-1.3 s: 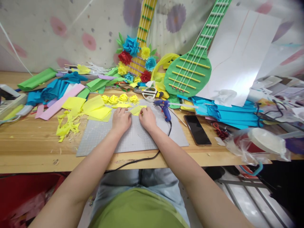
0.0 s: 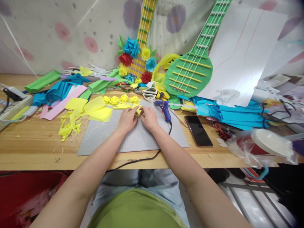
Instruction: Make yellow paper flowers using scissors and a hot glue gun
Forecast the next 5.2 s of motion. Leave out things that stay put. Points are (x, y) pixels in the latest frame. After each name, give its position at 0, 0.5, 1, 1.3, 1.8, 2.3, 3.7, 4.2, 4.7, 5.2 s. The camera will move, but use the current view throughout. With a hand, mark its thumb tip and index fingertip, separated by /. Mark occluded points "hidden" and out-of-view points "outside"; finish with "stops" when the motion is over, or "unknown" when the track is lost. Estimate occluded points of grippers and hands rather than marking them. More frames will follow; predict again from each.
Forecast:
left hand: (136, 117)/(139, 107) (137, 117)/(140, 110) (136, 116)/(136, 108) (136, 116)/(135, 108) (135, 115)/(134, 110) (138, 116)/(137, 115) (130, 116)/(132, 109) (133, 116)/(134, 110) (133, 115)/(133, 109) (133, 115)/(135, 113)

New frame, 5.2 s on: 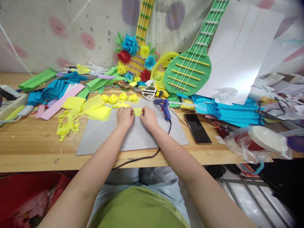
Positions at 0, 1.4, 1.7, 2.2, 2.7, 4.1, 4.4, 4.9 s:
small yellow crepe paper piece: (137, 111) (139, 112) (139, 114) (138, 117) (141, 120) (143, 121) (143, 110) (139, 113)
left hand: (133, 113)/(134, 112) (133, 110)/(137, 107) (141, 111)/(144, 109) (139, 114)/(141, 111) (140, 115)/(143, 110) (143, 114)/(147, 110) (139, 108)/(138, 105) (132, 111)/(131, 105)
right hand: (143, 114)/(141, 112) (149, 113)/(146, 109) (151, 112)/(151, 107) (151, 112)/(151, 107) (150, 112)/(150, 107) (148, 112)/(147, 106) (149, 111)/(147, 105) (148, 115)/(142, 108)

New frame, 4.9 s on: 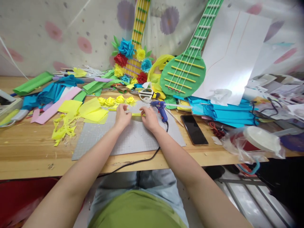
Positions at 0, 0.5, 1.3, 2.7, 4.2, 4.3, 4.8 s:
left hand: (129, 114)/(128, 108) (129, 118)/(133, 115) (131, 117)/(130, 114) (131, 116)/(134, 116) (133, 115)/(132, 114) (133, 116)/(132, 115) (130, 119)/(131, 119)
right hand: (145, 117)/(139, 111) (143, 119)/(138, 112) (140, 117)/(141, 110) (140, 116)/(140, 114) (143, 116)/(141, 111) (143, 116)/(141, 110) (141, 119)/(137, 118)

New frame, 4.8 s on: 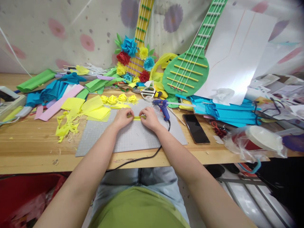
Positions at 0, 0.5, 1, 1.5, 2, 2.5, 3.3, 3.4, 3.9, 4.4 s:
left hand: (132, 117)/(133, 117) (132, 118)/(132, 119) (137, 118)/(137, 117) (140, 119)/(139, 119) (141, 118)/(141, 119) stops
right hand: (143, 117)/(139, 117) (139, 118)/(140, 118) (139, 117)/(140, 110) (142, 112)/(146, 107) (142, 113)/(145, 107) (140, 113)/(144, 107) (142, 110)/(146, 106) (143, 109)/(146, 106) (146, 103)/(144, 106) (140, 111)/(144, 107)

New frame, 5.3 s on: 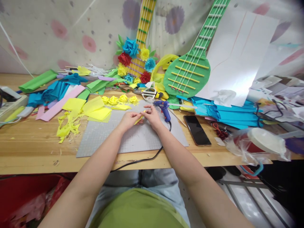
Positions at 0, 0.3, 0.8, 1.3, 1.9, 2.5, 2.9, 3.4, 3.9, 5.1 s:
small yellow crepe paper piece: (140, 118) (140, 118) (139, 118) (140, 115) (142, 115) (141, 115) (141, 115) (141, 114) (139, 114) (137, 108)
yellow crepe paper sheet: (93, 104) (93, 104) (93, 104) (93, 104) (93, 104) (93, 104) (93, 104) (93, 104) (93, 104) (91, 95)
left hand: (144, 115)/(143, 118) (144, 115)/(143, 118) (143, 114)/(142, 118) (141, 114)/(137, 120) (139, 116)/(138, 120) (142, 115)/(139, 119) (139, 117)/(134, 121) (133, 112)/(127, 120) (135, 116)/(132, 113) (91, 99)/(87, 94)
right hand: (140, 112)/(145, 108) (143, 110)/(145, 108) (142, 111)/(146, 107) (144, 110)/(149, 106) (146, 109)/(152, 105) (144, 110)/(149, 105) (146, 110)/(151, 106) (148, 109)/(152, 107) (146, 109)/(149, 108) (144, 115)/(143, 112)

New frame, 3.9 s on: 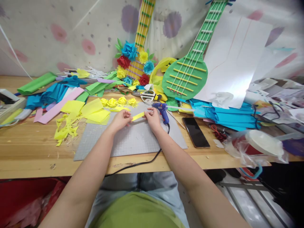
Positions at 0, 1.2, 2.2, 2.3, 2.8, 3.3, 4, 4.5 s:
small yellow crepe paper piece: (138, 117) (136, 111) stops
yellow crepe paper sheet: (92, 107) (90, 98) (133, 118) stops
left hand: (133, 118)/(130, 115) (89, 102)/(86, 97) (129, 122)/(127, 111) (128, 121)/(125, 111) (125, 118)/(121, 110) (125, 119)/(122, 113) (130, 118)/(128, 118) (133, 120)/(129, 117)
right hand: (145, 112)/(148, 110) (143, 117)/(142, 114) (141, 121)/(140, 115) (141, 120)/(140, 115) (140, 117)/(142, 112) (140, 117)/(142, 113) (138, 116)/(141, 116) (139, 119)/(141, 116)

